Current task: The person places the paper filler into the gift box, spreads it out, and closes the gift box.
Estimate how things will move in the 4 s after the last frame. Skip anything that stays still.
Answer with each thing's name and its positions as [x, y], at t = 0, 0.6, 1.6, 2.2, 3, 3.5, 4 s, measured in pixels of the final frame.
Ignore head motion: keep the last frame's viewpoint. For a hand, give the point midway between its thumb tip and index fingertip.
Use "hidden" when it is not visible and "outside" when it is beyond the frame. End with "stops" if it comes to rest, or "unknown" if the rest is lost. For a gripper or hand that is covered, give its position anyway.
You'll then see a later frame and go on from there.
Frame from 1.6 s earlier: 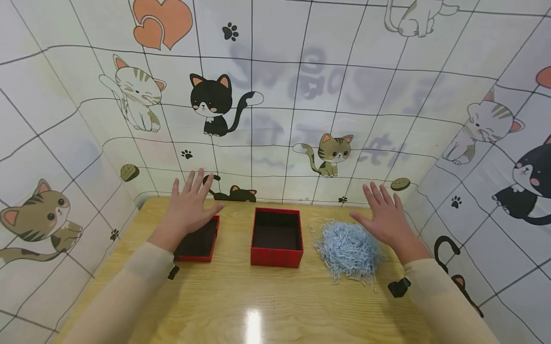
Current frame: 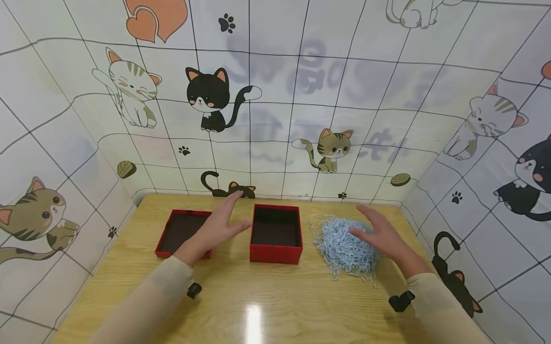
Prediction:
light blue shredded paper filler: [347, 246] [347, 246] [347, 246] [347, 246] [350, 242] [353, 236] [354, 229]
left hand: [251, 206] [262, 216] [269, 223] [269, 222] unknown
right hand: [357, 219] [356, 228] [354, 236] [358, 235] [363, 227] [366, 221] [369, 213]

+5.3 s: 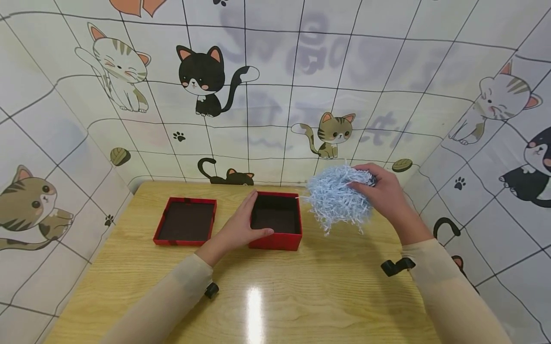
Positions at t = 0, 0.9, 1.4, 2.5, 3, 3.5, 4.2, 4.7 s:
light blue shredded paper filler: [341, 196] [314, 191] [297, 197] [279, 210] [273, 216] [270, 217] [271, 217] [276, 216]
right hand: [354, 176] [328, 171] [310, 176] [283, 194] [270, 204] [266, 211] [267, 209] [274, 204]

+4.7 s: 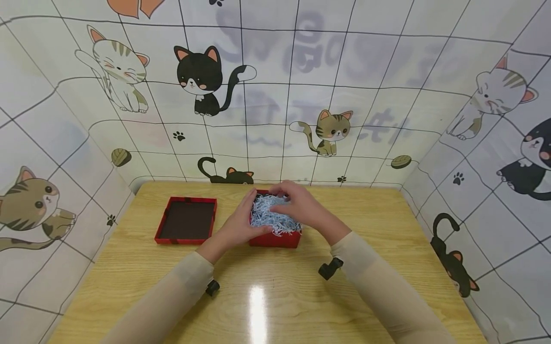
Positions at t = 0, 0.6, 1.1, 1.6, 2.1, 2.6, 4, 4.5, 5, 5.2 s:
right hand: [273, 202] [268, 210] [263, 214] [266, 212] [288, 196] [306, 201] [307, 220] [307, 212] [292, 206] [283, 208]

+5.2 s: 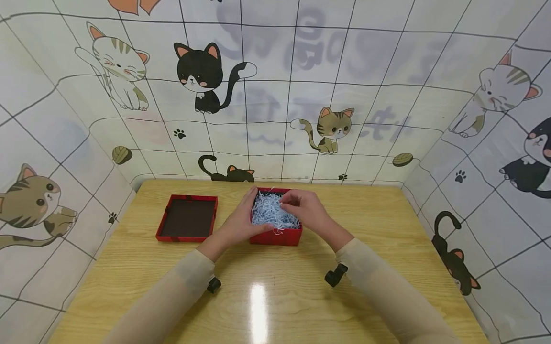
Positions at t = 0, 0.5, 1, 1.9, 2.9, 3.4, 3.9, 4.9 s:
right hand: [284, 206] [275, 217] [278, 212] [313, 193] [306, 198] [305, 196] [290, 198] [277, 207]

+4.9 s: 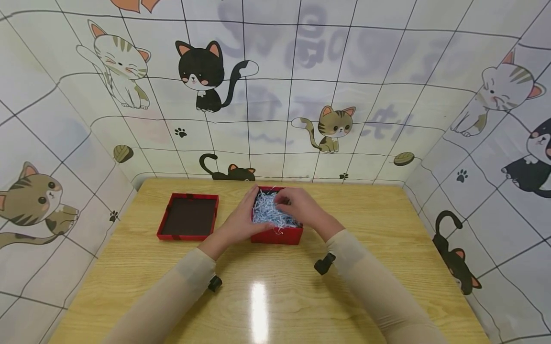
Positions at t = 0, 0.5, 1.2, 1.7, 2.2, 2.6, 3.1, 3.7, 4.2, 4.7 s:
right hand: [278, 206] [282, 189] [276, 186] [276, 187] [279, 185] [281, 192] [280, 202] [283, 198] [281, 227] [281, 230]

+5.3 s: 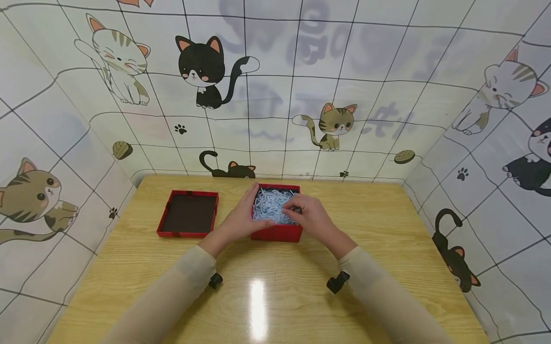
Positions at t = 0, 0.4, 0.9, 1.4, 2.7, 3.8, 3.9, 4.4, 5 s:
right hand: [286, 213] [281, 213] [279, 212] [270, 203] [266, 208] [262, 209] [265, 206] [276, 219] [272, 215]

